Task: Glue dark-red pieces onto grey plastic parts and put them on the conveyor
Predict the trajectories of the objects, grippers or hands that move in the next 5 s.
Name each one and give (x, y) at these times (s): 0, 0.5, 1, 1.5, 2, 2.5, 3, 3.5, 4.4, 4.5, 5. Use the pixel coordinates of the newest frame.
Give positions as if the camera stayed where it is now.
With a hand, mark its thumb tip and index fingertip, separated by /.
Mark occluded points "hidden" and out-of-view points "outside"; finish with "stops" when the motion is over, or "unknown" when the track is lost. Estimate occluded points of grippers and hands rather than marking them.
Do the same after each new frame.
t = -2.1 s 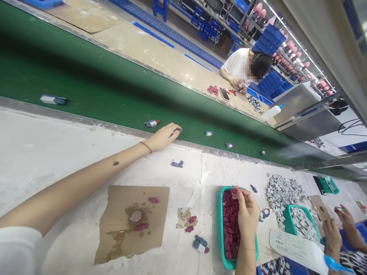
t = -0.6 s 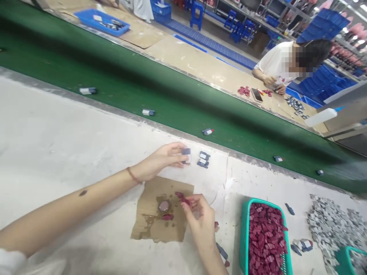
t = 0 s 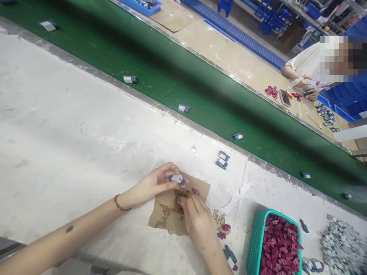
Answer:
grey plastic part: (177, 180) (181, 191) (182, 192) (222, 195) (248, 192) (283, 157) stops
grey plastic part: (183, 108) (183, 108) (183, 108) (183, 108) (183, 108) (213, 125) (233, 135) (191, 131) (171, 130) stops
grey plastic part: (130, 79) (130, 79) (130, 79) (130, 79) (130, 79) (130, 79) (130, 79) (130, 79) (165, 135) (162, 139) (170, 178)
dark-red piece: (179, 202) (198, 193) (190, 192) (241, 205) (259, 199) (285, 155) stops
dark-red piece: hidden hidden hidden hidden hidden hidden hidden (298, 251) (222, 202) (209, 203) (179, 202)
left hand: (181, 182)/(176, 177) (182, 196)/(185, 192) (183, 198)/(185, 197) (207, 190)/(208, 189) (227, 183)/(226, 181) (236, 139)/(237, 135) (230, 136)/(226, 137) (199, 134)/(192, 136) (173, 136)/(166, 135) (172, 142)/(161, 142) (178, 180)/(175, 181)
right hand: (184, 202)/(178, 207) (200, 195)/(194, 194) (189, 195)/(184, 197) (216, 196)/(211, 188) (251, 203)/(246, 195) (302, 257)/(294, 244) (284, 252)/(277, 240) (293, 251)/(291, 245) (216, 194)/(211, 189) (205, 196)/(203, 193) (185, 203)/(177, 206)

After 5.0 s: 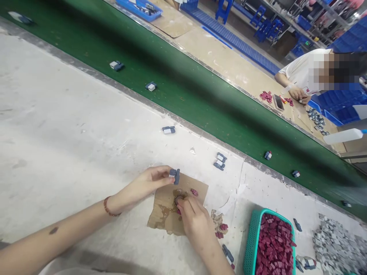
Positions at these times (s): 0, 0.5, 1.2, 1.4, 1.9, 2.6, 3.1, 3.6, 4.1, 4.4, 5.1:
grey plastic part: (174, 176) (177, 179) (176, 194) (177, 194) (186, 203) (241, 135) (250, 141) stops
grey plastic part: (151, 86) (151, 86) (151, 86) (151, 86) (151, 86) (151, 86) (219, 123) (219, 167) (180, 179) (175, 181) (172, 182)
dark-red piece: (179, 201) (180, 200) (182, 197) (181, 196) (191, 204) (248, 134) (253, 140) stops
dark-red piece: hidden hidden hidden hidden hidden hidden hidden (263, 228) (202, 202) (180, 200) (180, 198)
left hand: (178, 179)/(174, 181) (179, 184)/(182, 174) (179, 193)/(182, 202) (180, 192)/(170, 208) (185, 207)/(177, 216) (219, 131)/(222, 125) (206, 123)/(208, 119) (206, 160)/(203, 159) (181, 177)/(180, 174) (176, 186)/(178, 177) (177, 188)/(175, 182)
right hand: (184, 203)/(176, 205) (184, 201)/(175, 206) (186, 202)/(180, 201) (185, 201)/(177, 199) (191, 207)/(185, 207) (265, 231)/(257, 224) (265, 229)/(260, 228) (264, 226)/(255, 220) (200, 200)/(200, 198) (182, 199)/(178, 206) (184, 200)/(177, 212)

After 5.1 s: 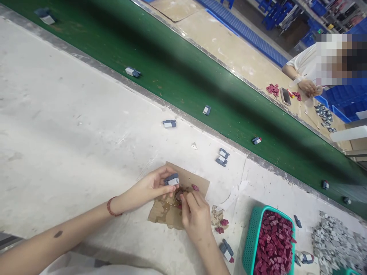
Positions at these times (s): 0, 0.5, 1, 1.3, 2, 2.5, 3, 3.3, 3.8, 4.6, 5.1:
grey plastic part: (173, 180) (177, 195) (175, 199) (182, 212) (237, 132) (293, 167) stops
grey plastic part: (206, 110) (206, 110) (206, 110) (206, 110) (206, 110) (218, 131) (242, 179) (187, 177) (177, 174) (185, 188) (188, 195)
dark-red piece: (182, 196) (186, 200) (181, 200) (186, 212) (239, 133) (246, 140) stops
dark-red piece: hidden hidden hidden hidden hidden hidden (254, 228) (188, 206) (180, 198) (190, 191) (192, 196)
left hand: (178, 185)/(176, 178) (174, 195)/(184, 191) (176, 202)/(185, 195) (173, 208)/(183, 199) (219, 128)/(218, 121) (246, 142)/(246, 143) (222, 166)/(216, 168) (189, 174)/(186, 173) (183, 175)/(187, 171) (183, 192)/(190, 190) (184, 196)/(188, 196)
right hand: (185, 196)/(178, 208) (193, 196)/(188, 199) (184, 198)/(179, 203) (184, 206)/(177, 208) (267, 230)/(256, 229) (270, 238)/(260, 228) (247, 220)/(239, 217) (188, 199)/(182, 205) (182, 197)/(176, 207) (195, 191)/(189, 191) (190, 194)/(188, 196)

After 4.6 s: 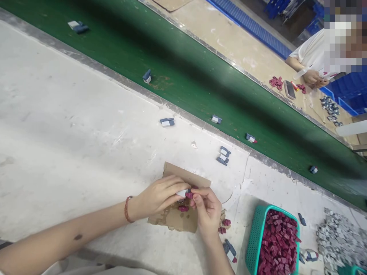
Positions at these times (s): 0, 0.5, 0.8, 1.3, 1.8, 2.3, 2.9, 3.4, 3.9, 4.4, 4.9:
grey plastic part: (183, 192) (185, 199) (198, 212) (233, 130) (254, 139) stops
grey plastic part: (216, 119) (216, 119) (216, 119) (216, 119) (256, 145) (245, 168) (176, 180) (174, 177) (180, 193) (181, 192) (211, 202)
dark-red piece: (189, 195) (191, 200) (205, 214) (247, 136) (259, 139) stops
dark-red piece: hidden hidden hidden hidden hidden (280, 239) (186, 202) (181, 199) (191, 195) (187, 193) (219, 205)
left hand: (182, 194)/(190, 191) (184, 199)/(188, 198) (188, 210)/(194, 210) (218, 124)/(214, 125) (246, 144)/(250, 141) (229, 160)/(223, 161) (181, 178)/(180, 170) (176, 177)/(177, 183) (179, 192)/(180, 197) (179, 192)/(180, 198) (198, 193)/(198, 194)
right hand: (195, 193)/(189, 193) (190, 196)/(188, 198) (198, 208)/(196, 211) (274, 220)/(265, 216) (274, 225)/(273, 225) (257, 222)/(253, 221) (186, 203)/(178, 202) (185, 200)/(179, 203) (192, 196)/(189, 195) (186, 196)/(182, 195) (206, 201)/(203, 195)

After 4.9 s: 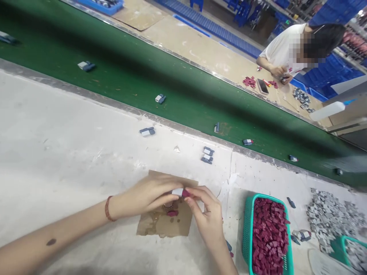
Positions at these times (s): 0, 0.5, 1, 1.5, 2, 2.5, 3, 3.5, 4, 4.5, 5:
grey plastic part: (177, 192) (236, 168) (278, 151) stops
grey plastic part: (217, 128) (217, 128) (230, 136) (192, 166) (165, 180) (162, 179) (161, 188) (160, 200) (162, 203) (200, 168) (225, 131)
dark-red piece: (185, 193) (210, 155) (227, 130) (227, 130) (227, 130) (227, 130) (227, 130) (227, 130) (227, 130) (227, 130) hidden
dark-red piece: hidden hidden hidden (244, 213) (165, 200) (153, 199) (163, 195) (154, 195) (165, 201) (218, 173) (231, 133)
left hand: (179, 191)/(182, 193) (206, 121)/(205, 120) (233, 139)/(233, 141) (200, 170)/(192, 172) (166, 183)/(166, 180) (162, 182)/(165, 177) (162, 189)/(166, 183) (163, 200)/(171, 205) (168, 205)/(162, 214) (194, 169)/(196, 169) (205, 122)/(208, 118)
right hand: (189, 198)/(185, 192) (270, 220)/(265, 211) (271, 216)/(264, 208) (240, 206)/(230, 202) (179, 198)/(175, 200) (170, 203)/(165, 207) (181, 198)/(178, 197) (175, 202)/(170, 201) (174, 203)/(171, 204) (241, 210)/(235, 205) (262, 217)/(253, 215)

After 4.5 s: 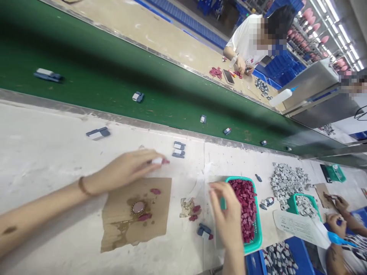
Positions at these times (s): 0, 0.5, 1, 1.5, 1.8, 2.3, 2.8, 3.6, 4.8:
grey plastic part: (157, 160) (177, 118) stops
grey plastic part: (138, 97) (138, 97) (136, 119) (131, 159) (119, 178) (111, 181) (104, 190) (112, 208) (149, 112)
dark-red piece: (166, 161) (180, 119) (180, 119) (180, 119) (180, 119) (180, 119) (180, 119) (180, 119) hidden
dark-red piece: hidden hidden (228, 192) (140, 198) (124, 203) (123, 204) (132, 197) (115, 207) (155, 112)
left hand: (159, 164)/(164, 163) (171, 113)/(174, 109) (162, 104)/(163, 112) (133, 161)/(137, 163) (120, 177)/(127, 176) (112, 179)/(121, 175) (122, 190)/(133, 190) (133, 205)/(125, 219) (151, 114)/(152, 109)
right hand: (211, 192)/(206, 189) (234, 193)/(227, 194) (230, 189)/(223, 188) (150, 196)/(145, 198) (137, 203)/(127, 206) (136, 203)/(128, 206) (147, 191)/(144, 193) (134, 202)/(123, 205) (229, 200)/(225, 199)

